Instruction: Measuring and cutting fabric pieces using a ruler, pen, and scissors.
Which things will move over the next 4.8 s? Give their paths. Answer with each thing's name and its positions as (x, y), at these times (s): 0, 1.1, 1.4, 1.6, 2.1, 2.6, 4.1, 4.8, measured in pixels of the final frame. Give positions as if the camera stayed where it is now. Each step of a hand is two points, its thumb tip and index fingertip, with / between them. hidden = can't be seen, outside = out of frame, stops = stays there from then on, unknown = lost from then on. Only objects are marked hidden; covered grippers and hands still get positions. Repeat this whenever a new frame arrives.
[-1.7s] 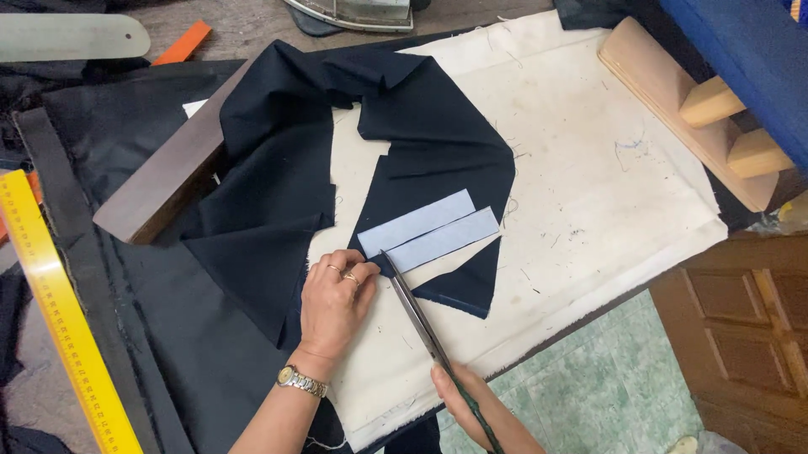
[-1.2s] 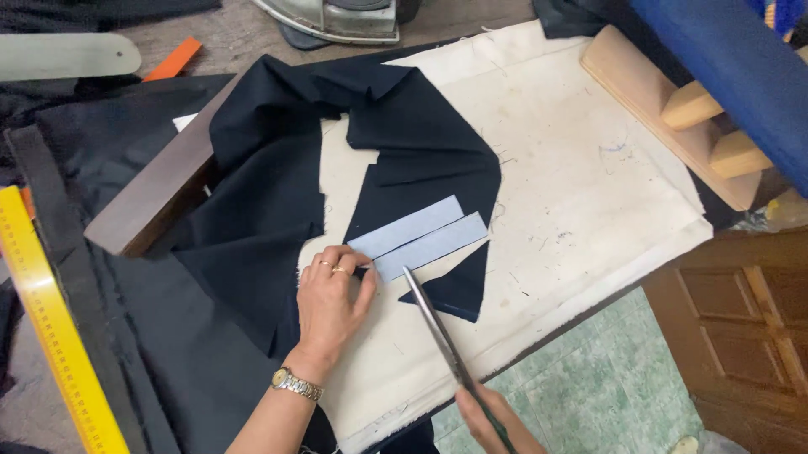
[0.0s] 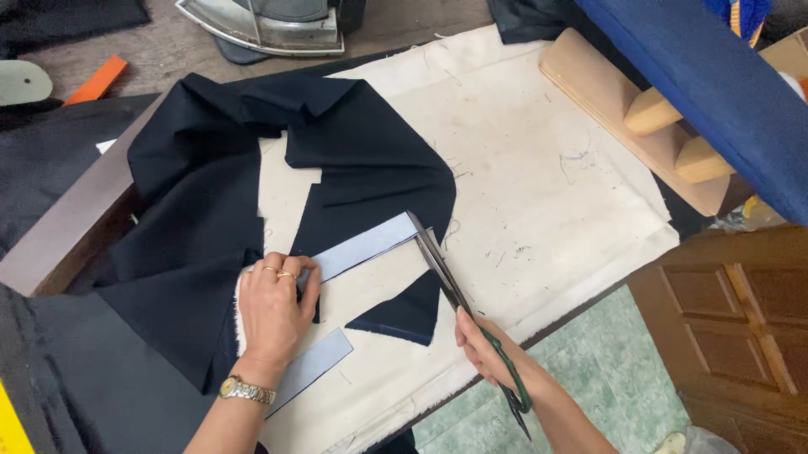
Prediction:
green-handled tailor scissors: (465, 313) (492, 288) (508, 237) (511, 205) (503, 167) (496, 170) (498, 170) (486, 176)
left hand: (315, 269)/(308, 268) (317, 269)/(313, 265) (411, 257)/(403, 238) (420, 246)/(408, 232) stops
right hand: (458, 310)/(461, 345) (497, 289)/(494, 324) (515, 239)/(524, 269) (518, 206)/(529, 233) (513, 174)/(524, 177) (504, 178)/(523, 167) (502, 181)/(524, 163) (491, 186)/(514, 172)

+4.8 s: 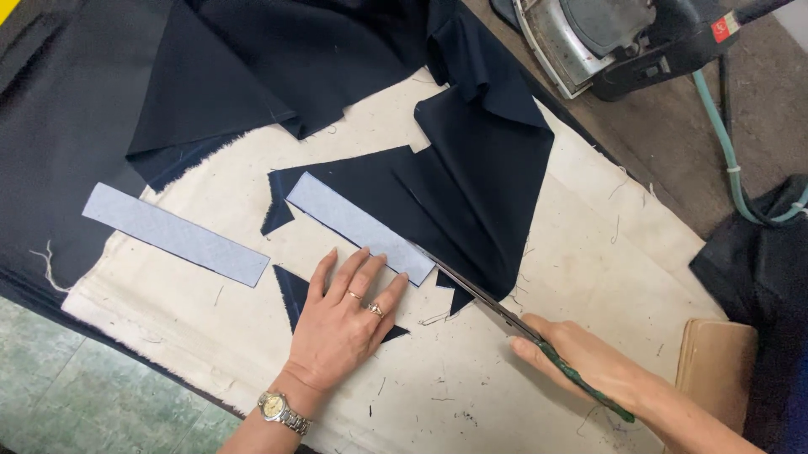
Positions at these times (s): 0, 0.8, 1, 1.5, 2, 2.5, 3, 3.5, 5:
green-handled tailor scissors: (520, 328) (518, 328) (519, 327) (505, 316) (503, 317) (504, 317) (506, 318) (501, 314) (475, 298)
left hand: (397, 303)/(404, 276) (397, 303)/(403, 275) (396, 304)/(402, 275) (398, 300)/(399, 274) (398, 298)/(397, 269) (397, 298)/(396, 270) (397, 297)/(396, 271) (357, 242)/(344, 218) (357, 242)/(337, 215)
right hand: (512, 341)/(543, 359) (508, 341)/(544, 359) (513, 342)/(544, 360) (504, 334)/(524, 351) (496, 332)/(520, 352) (496, 331)/(520, 351) (495, 330)/(516, 349) (492, 328)/(512, 348) (467, 312)/(504, 330)

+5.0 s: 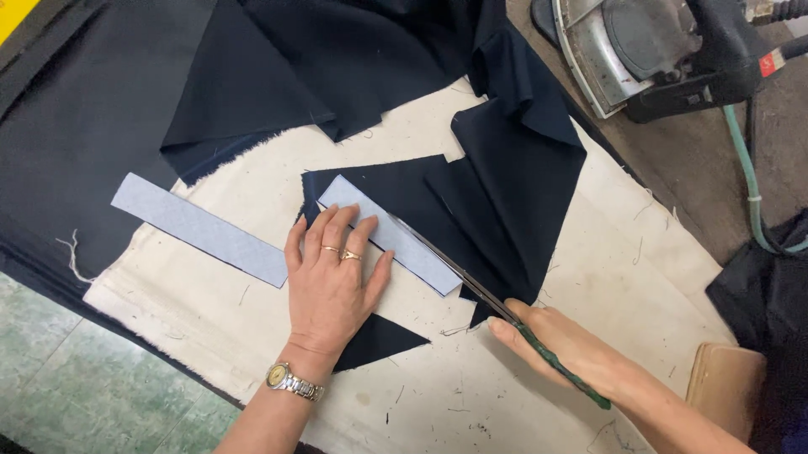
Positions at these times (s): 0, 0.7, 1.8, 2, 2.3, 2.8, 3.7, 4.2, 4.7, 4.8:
green-handled tailor scissors: (500, 310) (498, 309) (488, 299) (488, 299) (490, 297) (474, 287) (470, 285) (463, 279) (452, 271) (452, 271)
left hand: (389, 248)/(371, 220) (388, 248)/(370, 220) (387, 248)/(363, 216) (387, 248)/(362, 216) (389, 248)/(351, 209) (387, 247)/(352, 210) (388, 246)/(348, 207) stops
right hand: (492, 325)/(526, 344) (488, 323)/(520, 347) (474, 309)/(516, 333) (475, 310)/(515, 334) (479, 312)/(515, 336) (462, 301)/(498, 327) (461, 300)/(496, 324) (449, 291)/(484, 319) (440, 282)/(477, 310) (438, 282)/(478, 309)

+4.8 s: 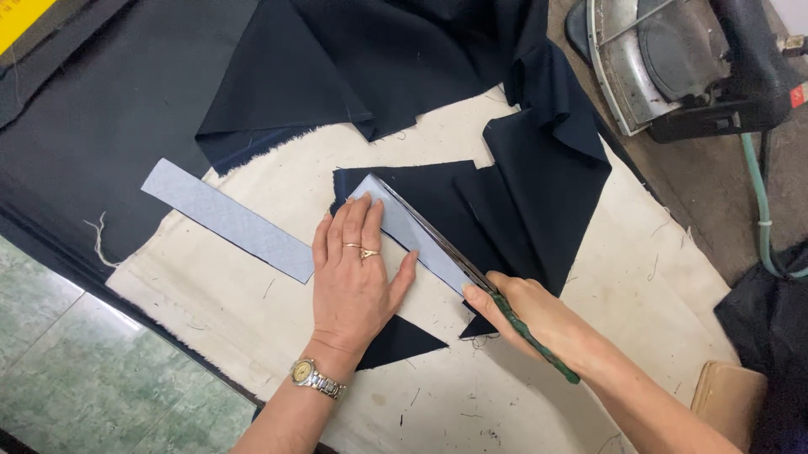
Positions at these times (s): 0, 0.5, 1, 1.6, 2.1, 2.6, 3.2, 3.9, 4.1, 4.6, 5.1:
green-handled tailor scissors: (477, 277) (466, 270) (513, 277) (534, 363) (530, 390) (456, 400) (416, 414) (435, 435) (489, 410) (599, 371) (635, 363)
light blue fabric strip: (410, 236) (410, 236) (410, 236) (410, 236) (367, 283) (329, 302) (298, 344) (290, 368) (340, 352) hidden hidden
small triangular navy fabric scrap: (400, 342) (400, 342) (400, 342) (400, 342) (400, 342) (400, 342) (400, 342) (400, 342) (382, 329) (337, 246) (72, 20)
left hand: (415, 248)/(378, 203) (415, 253)/(377, 204) (396, 260)/(394, 221) (383, 275)/(398, 262) (359, 310)/(367, 308) (316, 295)/(332, 296) (300, 335)/(336, 279) (291, 355)/(338, 286) (344, 334)/(366, 298) (302, 242)/(312, 238) (32, 13)/outside
right hand: (464, 287)/(501, 316) (460, 283)/(484, 308) (502, 280)/(514, 322) (526, 379)/(555, 405) outside/(515, 400) outside/(468, 412) outside/(422, 413) outside/(427, 440) (474, 427)/(494, 452) (565, 380)/(603, 384) (569, 332)/(606, 309)

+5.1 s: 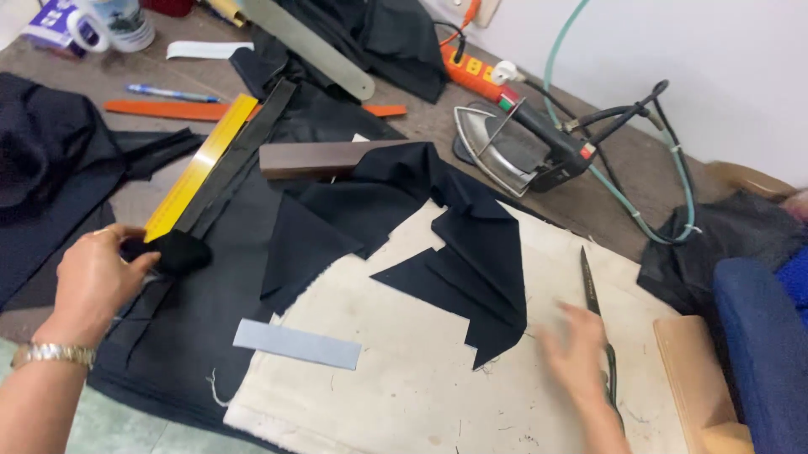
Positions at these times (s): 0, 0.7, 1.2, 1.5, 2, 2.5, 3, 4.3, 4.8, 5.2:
light blue fabric strip: (297, 344) (297, 344) (297, 344) (297, 344) (324, 354) (386, 345) (389, 324) stops
light blue fabric strip: hidden (171, 345) (290, 296) (351, 320) (501, 318) (425, 313) (467, 292) (395, 301) stops
large navy fabric piece: (436, 214) (400, 209) (361, 146) stops
left hand: (155, 258)/(143, 236) (195, 302)/(206, 307) (280, 252)/(287, 243) (332, 287)/(340, 269) (342, 361)/(340, 354) (398, 326)/(390, 300) (365, 307)/(370, 264) (339, 297)/(331, 305) (349, 280)/(341, 288) (348, 279)/(341, 289)
right hand: (543, 332)/(557, 306) (373, 192)/(369, 195) (290, 298)/(291, 282) (348, 304)/(349, 306) (505, 312)/(500, 304) (452, 307)/(449, 305) (483, 288)/(482, 289) (437, 327)/(440, 339) stops

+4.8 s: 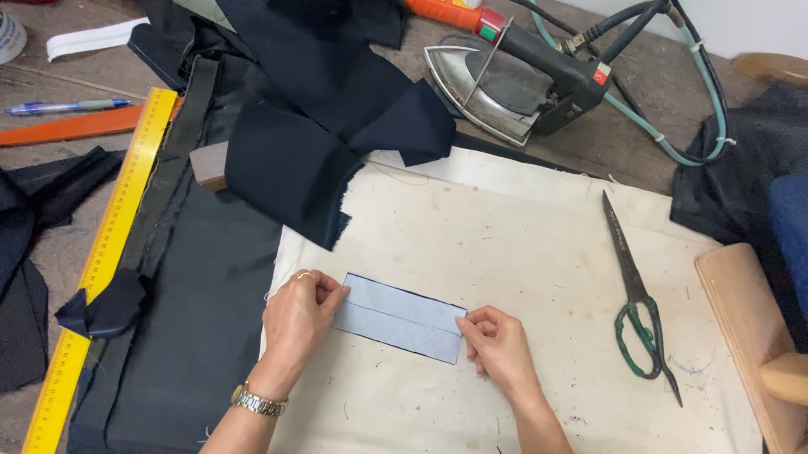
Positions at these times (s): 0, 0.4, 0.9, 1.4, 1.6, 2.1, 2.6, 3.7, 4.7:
green-handled tailor scissors: (635, 291) (635, 291) (635, 291) (635, 291) (635, 291) (635, 291) (635, 291) (409, 343) (304, 353)
light blue fabric strip: (404, 304) (405, 304) (405, 304) (404, 304) (405, 305) (406, 304) (404, 303) (267, 349) (146, 366)
left hand: (343, 289)/(335, 300) (341, 287)/(335, 301) (341, 286)/(333, 302) (356, 324)/(366, 311) (361, 323)/(375, 315) (359, 325)/(376, 313) (453, 326)/(451, 315) (260, 342)/(268, 327) (160, 372)/(134, 352)
right hand: (458, 319)/(463, 333) (458, 320)/(464, 333) (458, 320)/(466, 334) (456, 322)/(467, 335) (457, 322)/(467, 335) (461, 318)/(470, 332) (475, 315)/(477, 316) (396, 359)/(408, 359) (332, 359)/(329, 395)

